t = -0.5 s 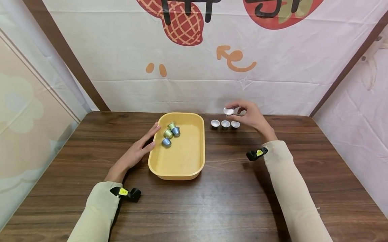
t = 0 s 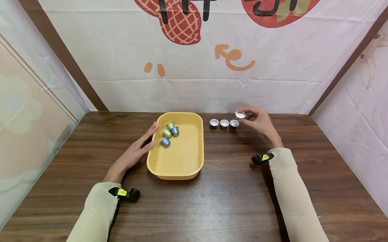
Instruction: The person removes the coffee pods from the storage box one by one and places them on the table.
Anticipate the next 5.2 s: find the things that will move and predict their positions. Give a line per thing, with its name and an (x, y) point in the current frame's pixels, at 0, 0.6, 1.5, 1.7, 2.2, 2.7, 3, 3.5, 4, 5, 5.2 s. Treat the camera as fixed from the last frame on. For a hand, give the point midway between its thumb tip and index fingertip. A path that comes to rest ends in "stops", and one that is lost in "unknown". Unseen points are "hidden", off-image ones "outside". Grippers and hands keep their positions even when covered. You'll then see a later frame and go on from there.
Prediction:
green coffee pod: (241, 116) (245, 121) (244, 125) stops
right hand: (231, 117) (235, 121) (234, 125) (234, 125) (236, 119) (225, 114) (211, 113) (186, 114) (172, 124) (168, 135) (169, 135)

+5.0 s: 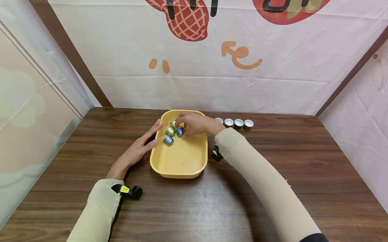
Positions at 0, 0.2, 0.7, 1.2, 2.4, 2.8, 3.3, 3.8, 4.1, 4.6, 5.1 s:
blue coffee pod: (180, 132) (180, 132) (180, 135) (181, 136) (187, 120) (201, 117) (217, 123) (222, 131) stops
right hand: (172, 133) (173, 133) (171, 137) (173, 139) (178, 123) (192, 120) (208, 126) (213, 133) stops

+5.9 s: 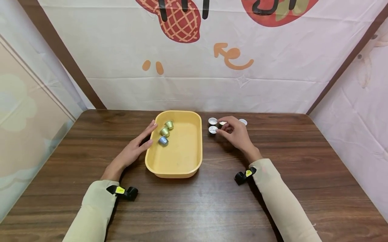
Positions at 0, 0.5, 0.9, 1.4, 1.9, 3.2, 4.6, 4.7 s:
blue coffee pod: (163, 141) (163, 141) (163, 141) (163, 141) (163, 141) (166, 144) (198, 111) (200, 111)
right hand: (210, 126) (194, 126) (174, 133) (160, 141) (156, 141) (156, 147) (188, 113) (190, 113)

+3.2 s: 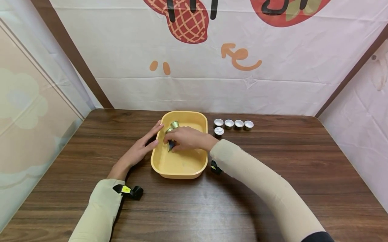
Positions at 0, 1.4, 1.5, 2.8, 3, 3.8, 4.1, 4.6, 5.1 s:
blue coffee pod: (172, 145) (204, 112) (206, 112) (234, 125) (233, 129) (232, 134) stops
right hand: (161, 147) (194, 114) (196, 114) (223, 126) (223, 129) (222, 135) (221, 135) (223, 135) (228, 131)

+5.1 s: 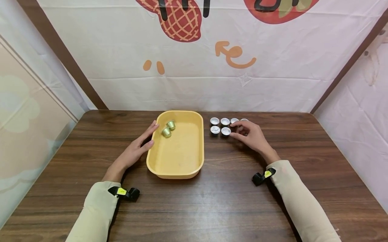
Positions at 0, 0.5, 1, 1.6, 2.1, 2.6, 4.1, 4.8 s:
green coffee pod: (166, 133) (166, 133) (166, 133) (166, 133) (166, 133) (166, 133) (169, 141) (173, 129)
right hand: (223, 130) (213, 128) (192, 126) (170, 130) (162, 133) (160, 135) (158, 144) (164, 132)

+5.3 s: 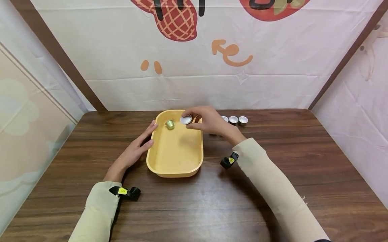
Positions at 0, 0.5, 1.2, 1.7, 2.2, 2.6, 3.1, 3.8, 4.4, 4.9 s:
green coffee pod: (186, 120) (209, 121) (229, 123) (236, 126) (236, 131) stops
right hand: (176, 123) (198, 123) (218, 124) (225, 127) (226, 132) (226, 132) (227, 132) (230, 128) (208, 124) (184, 123)

